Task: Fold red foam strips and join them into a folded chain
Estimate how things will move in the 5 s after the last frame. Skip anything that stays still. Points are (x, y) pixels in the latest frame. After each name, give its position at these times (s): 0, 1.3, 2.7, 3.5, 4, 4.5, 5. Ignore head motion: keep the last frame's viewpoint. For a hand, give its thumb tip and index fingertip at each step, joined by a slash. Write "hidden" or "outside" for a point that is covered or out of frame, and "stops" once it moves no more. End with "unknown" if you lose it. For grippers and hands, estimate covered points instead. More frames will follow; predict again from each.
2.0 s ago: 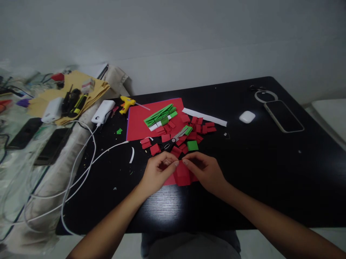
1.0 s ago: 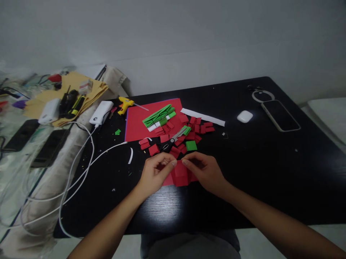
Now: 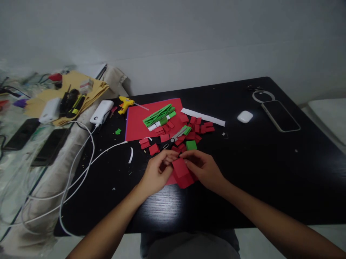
red folded paper strip: (183, 173) (174, 161) (176, 162) (181, 163) stops
left hand: (172, 166)/(179, 157) (167, 152)/(165, 157) (175, 159)/(170, 152) (178, 164)/(178, 162) (180, 168)/(179, 163) (179, 162)/(179, 160) (174, 162)/(178, 162)

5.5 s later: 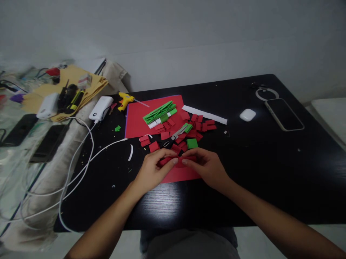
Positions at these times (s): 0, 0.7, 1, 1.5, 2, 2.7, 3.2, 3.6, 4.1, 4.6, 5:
left hand: (176, 159)/(177, 156) (177, 160)/(177, 162) stops

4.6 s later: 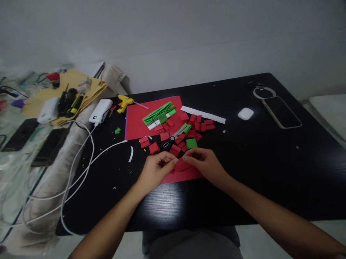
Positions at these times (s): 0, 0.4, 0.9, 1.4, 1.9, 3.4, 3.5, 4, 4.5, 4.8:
left hand: (178, 160)/(178, 163) (177, 161)/(178, 163) (177, 162)/(178, 165) (176, 161)/(177, 164) (178, 158)/(174, 162) (177, 158)/(176, 156) (177, 158)/(176, 156) (172, 155)/(174, 156) (173, 159)/(178, 161) (178, 162)/(178, 159)
right hand: (182, 157)/(183, 160) (182, 160)/(182, 160) (182, 160)/(181, 161) (183, 157)/(183, 159) (181, 160)/(182, 154) (183, 157)/(183, 153) (183, 157)/(183, 154) (186, 155)/(183, 150) (181, 162)/(180, 162) (182, 161)/(181, 163)

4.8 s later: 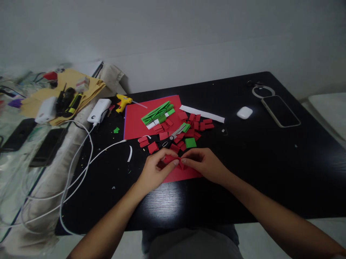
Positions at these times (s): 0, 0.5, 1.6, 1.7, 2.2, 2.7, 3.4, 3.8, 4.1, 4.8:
red folded paper strip: (181, 163) (180, 163) (179, 163) (179, 163) (176, 160) (177, 157) (179, 167) (180, 166) (180, 166) (178, 171)
left hand: (177, 161)/(177, 158) (177, 159)/(176, 160) (178, 160)/(177, 162) (177, 159)/(176, 162) (170, 153)/(169, 160) (172, 154)/(170, 156) (178, 159)/(172, 161) (177, 159)/(177, 158) (176, 160)/(176, 159) (171, 158)/(177, 161)

